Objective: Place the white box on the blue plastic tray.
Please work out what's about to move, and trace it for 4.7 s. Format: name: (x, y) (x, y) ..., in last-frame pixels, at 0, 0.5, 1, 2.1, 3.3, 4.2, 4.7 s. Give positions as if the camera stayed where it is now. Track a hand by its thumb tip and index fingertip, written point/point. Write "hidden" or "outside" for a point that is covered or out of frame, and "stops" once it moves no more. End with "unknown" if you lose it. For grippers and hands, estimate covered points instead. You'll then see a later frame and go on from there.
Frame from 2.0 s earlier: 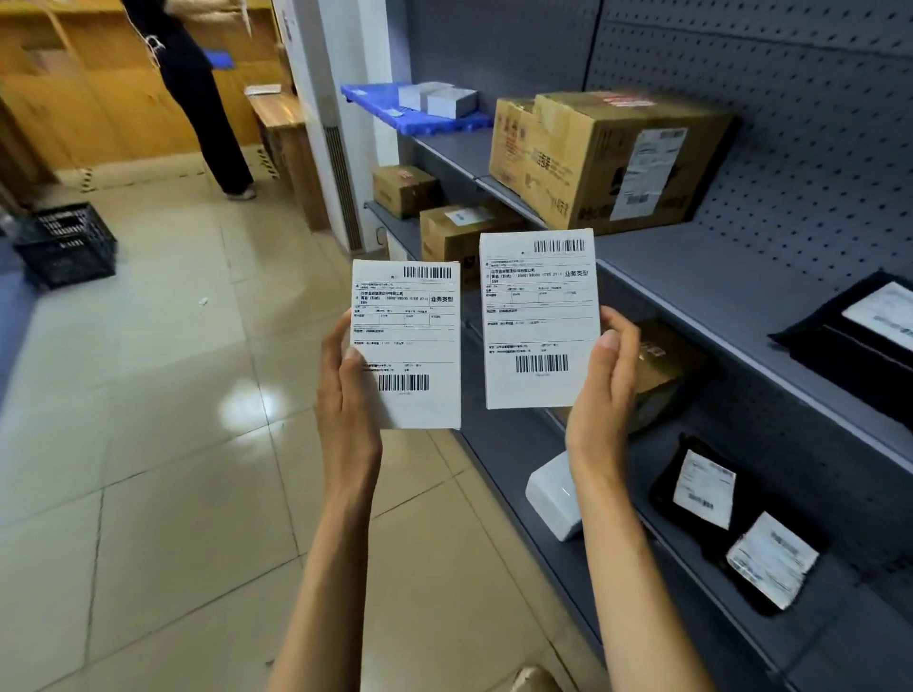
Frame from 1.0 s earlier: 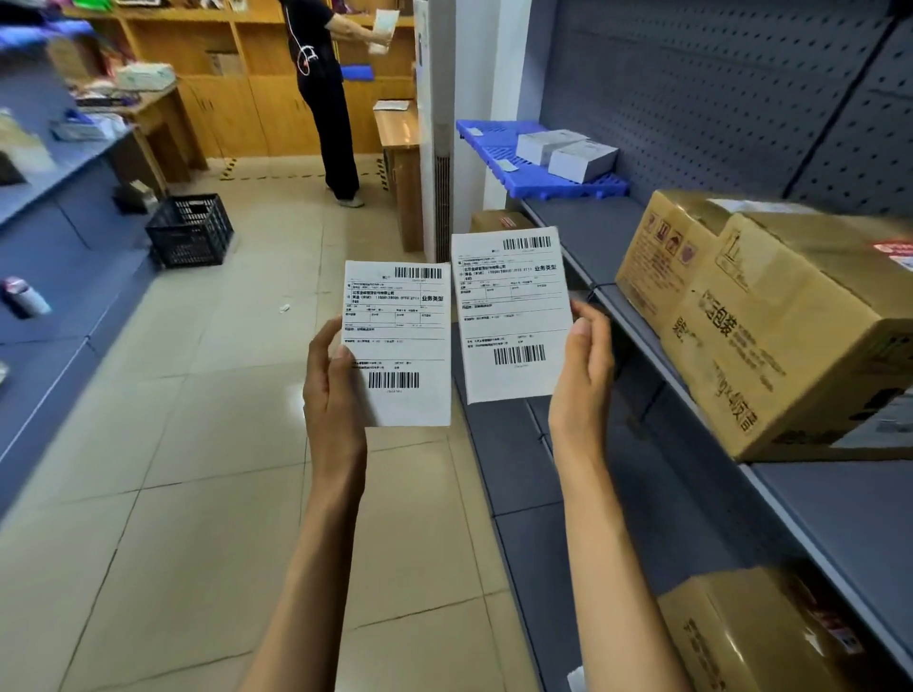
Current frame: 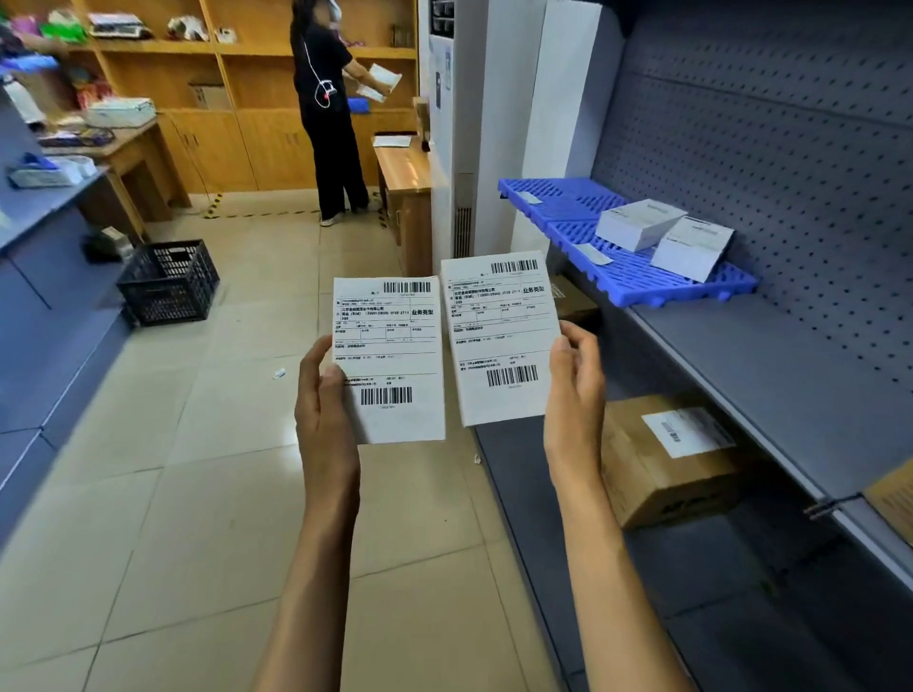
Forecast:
white box with shipping label: (388, 360) (429, 292) (533, 196) (635, 180) (607, 168) hidden hidden
white box with shipping label: (501, 338) (523, 286) (607, 188) (686, 189) (647, 176) hidden hidden
left hand: (329, 366)/(338, 335) (391, 285)/(401, 266) (503, 200)/(507, 177) (613, 174)/(622, 171) (614, 187)/(631, 185) (751, 312)/(763, 327) outside
right hand: (561, 343)/(550, 329) (568, 286)/(562, 278) (643, 192)/(650, 187) (710, 206)/(727, 203) (657, 243)/(661, 237) (768, 442)/(767, 428) outside

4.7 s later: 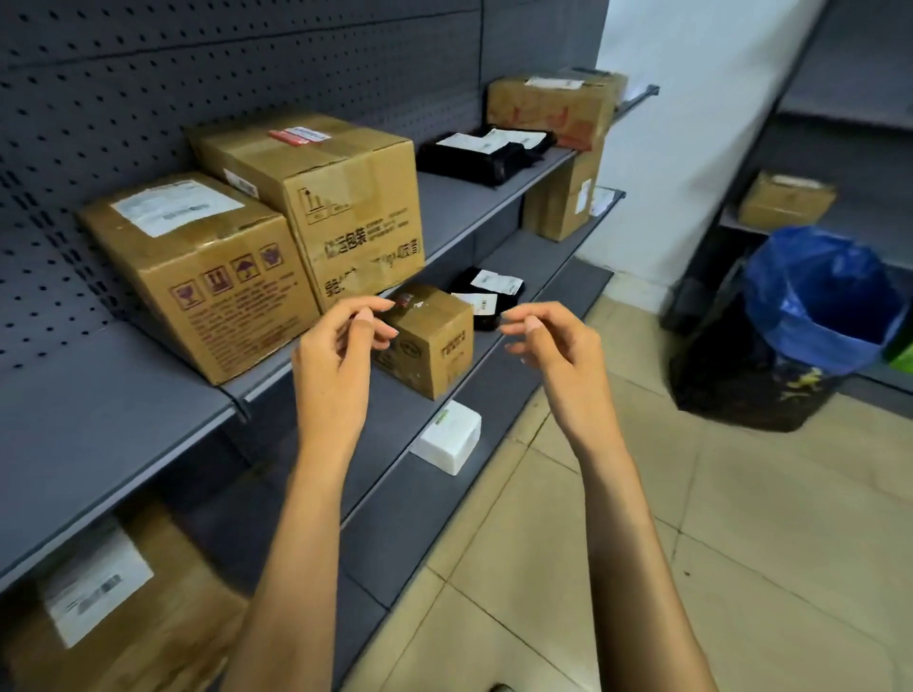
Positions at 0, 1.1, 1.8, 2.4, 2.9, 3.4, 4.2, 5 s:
left hand: (372, 314)/(403, 309) (679, 228)/(690, 243) (684, 167)/(681, 189) (736, 128)/(733, 148) (744, 119)/(748, 132) (733, 94)/(736, 104) (689, 75)/(691, 85) (651, 58)/(647, 59)
right hand: (543, 318)/(518, 318) (815, 270)/(792, 265) (754, 190)/(740, 190) (797, 141)/(784, 141) (801, 126)/(790, 126) (778, 103)/(768, 104) (725, 82)/(717, 82) (674, 65)/(668, 63)

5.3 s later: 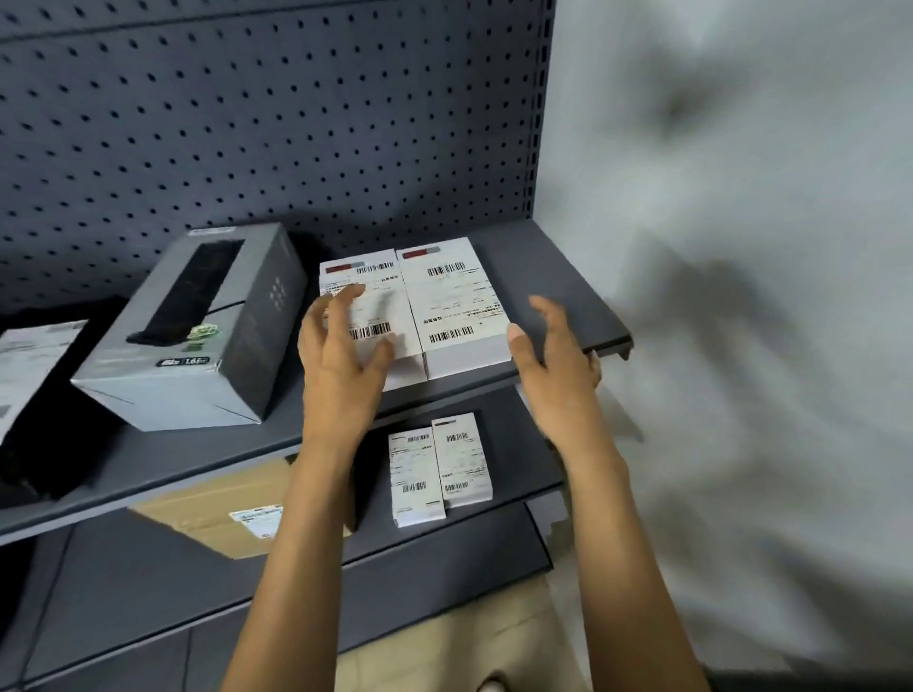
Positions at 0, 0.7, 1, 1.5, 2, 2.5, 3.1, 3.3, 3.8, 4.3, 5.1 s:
white box with red and grey logo: (371, 317) (392, 312) (393, 291) (315, 247) (97, 243) outside hidden hidden hidden hidden hidden
white box with red and grey logo: (454, 305) (476, 298) (482, 288) (435, 265) (271, 236) outside outside outside hidden hidden hidden
left hand: (384, 346)/(365, 293) (383, 327)/(354, 308) (373, 304)/(356, 284) (248, 294)/(240, 253) (2, 323)/(7, 270) outside unknown
right hand: (517, 328)/(531, 299) (506, 311)/(523, 286) (509, 318)/(530, 276) (454, 283)/(472, 247) (317, 268)/(339, 209) (44, 330)/(46, 258) outside outside unknown

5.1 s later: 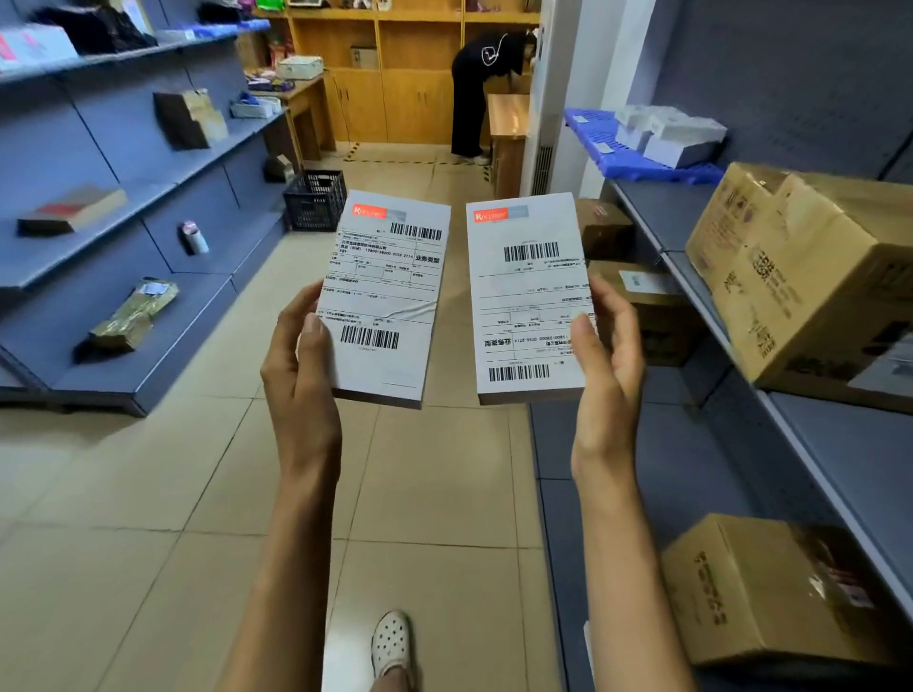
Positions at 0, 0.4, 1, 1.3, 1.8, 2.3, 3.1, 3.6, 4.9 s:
white box with red and grey logo: (384, 297) (407, 175) (412, 134) (448, 122) (536, 86) (615, 78) (653, 84) (647, 75) hidden
white box with red and grey logo: (529, 297) (515, 204) (498, 159) (520, 149) (602, 111) (682, 109) (695, 115) stops
left hand: (318, 314)/(331, 280) (360, 183)/(371, 164) (378, 139)/(387, 126) (417, 125)/(424, 114) (512, 87)/(518, 76) (594, 79)/(600, 72) (646, 81)/(660, 65) (642, 78)/(654, 61) (658, 123)/(653, 132)
right hand: (575, 314)/(585, 277) (537, 193)/(549, 172) (510, 145)/(519, 132) (535, 134)/(542, 121) (619, 98)/(625, 89) (690, 96)/(696, 89) (704, 92)/(710, 89) (687, 106)/(699, 98) (663, 159)/(629, 167)

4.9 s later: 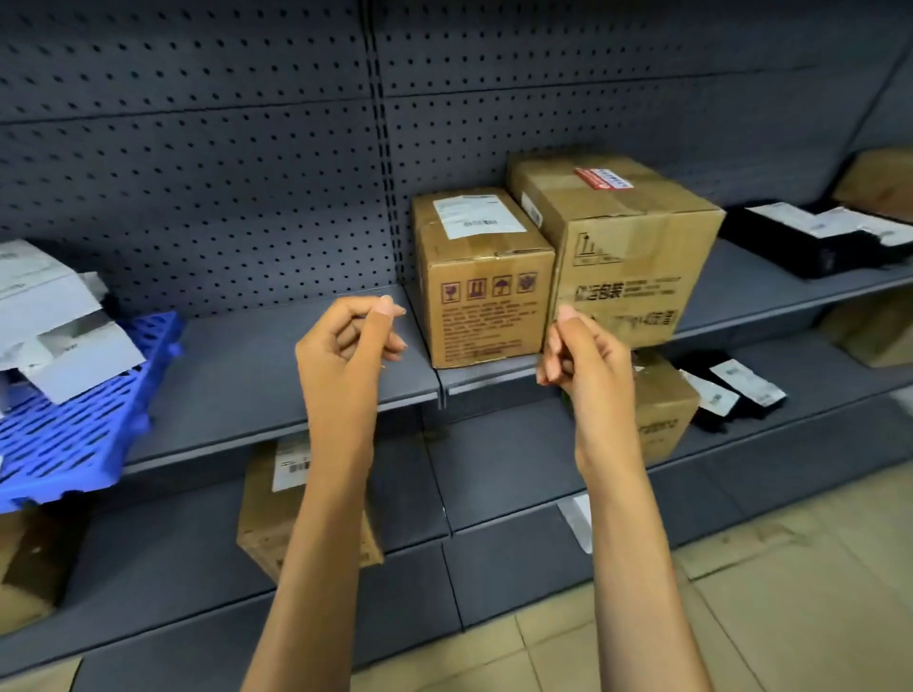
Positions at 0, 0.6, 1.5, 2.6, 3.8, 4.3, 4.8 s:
left hand: (383, 303)/(401, 315) (789, 335)/(819, 353) outside outside outside outside outside
right hand: (562, 309)/(556, 358) outside outside outside outside outside outside

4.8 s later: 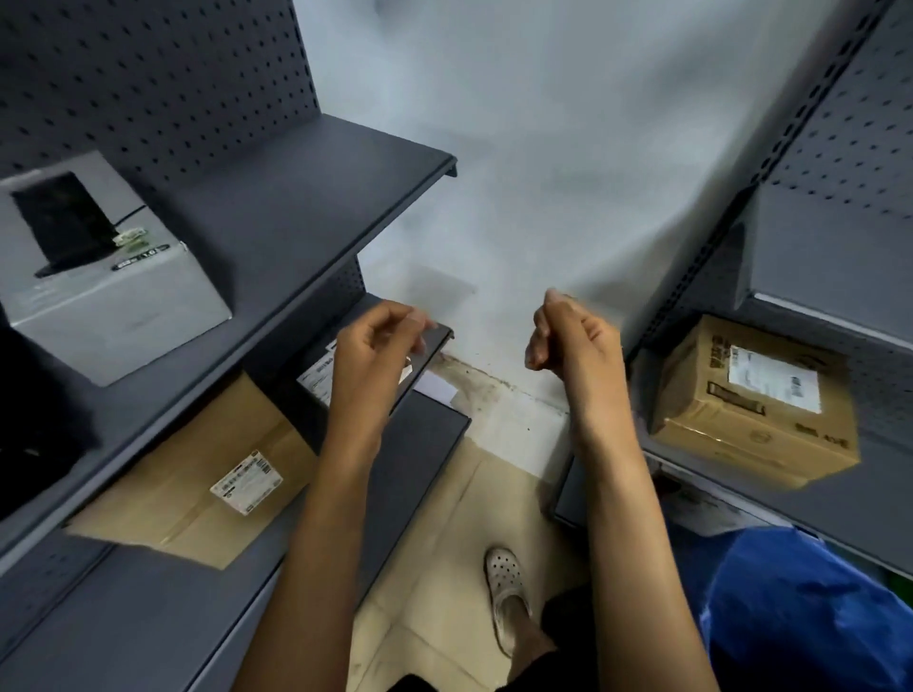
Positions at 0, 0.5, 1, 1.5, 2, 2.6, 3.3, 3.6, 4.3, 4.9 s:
white hang-tab box with blue mark: (320, 380) (320, 380) (320, 380) (340, 382) (360, 407) (379, 438) (395, 467) (370, 525) outside hidden
white hang-tab box with red stripe: (371, 357) (371, 357) (371, 357) (366, 354) (391, 376) (412, 403) (434, 419) (406, 453) outside hidden
left hand: (421, 314)/(434, 328) (426, 292)/(438, 301) (392, 335)/(400, 341) (367, 382)/(346, 384) (373, 413)/(340, 411) (363, 440)/(356, 438) (371, 479)/(365, 471) (342, 546)/(328, 537) outside unknown
right hand: (550, 296)/(543, 340) (512, 250)/(515, 276) (436, 305)/(436, 324) (384, 365)/(385, 351) (411, 372)/(413, 365) (425, 386)/(429, 393) (452, 402)/(450, 409) (428, 432)/(426, 437) outside unknown

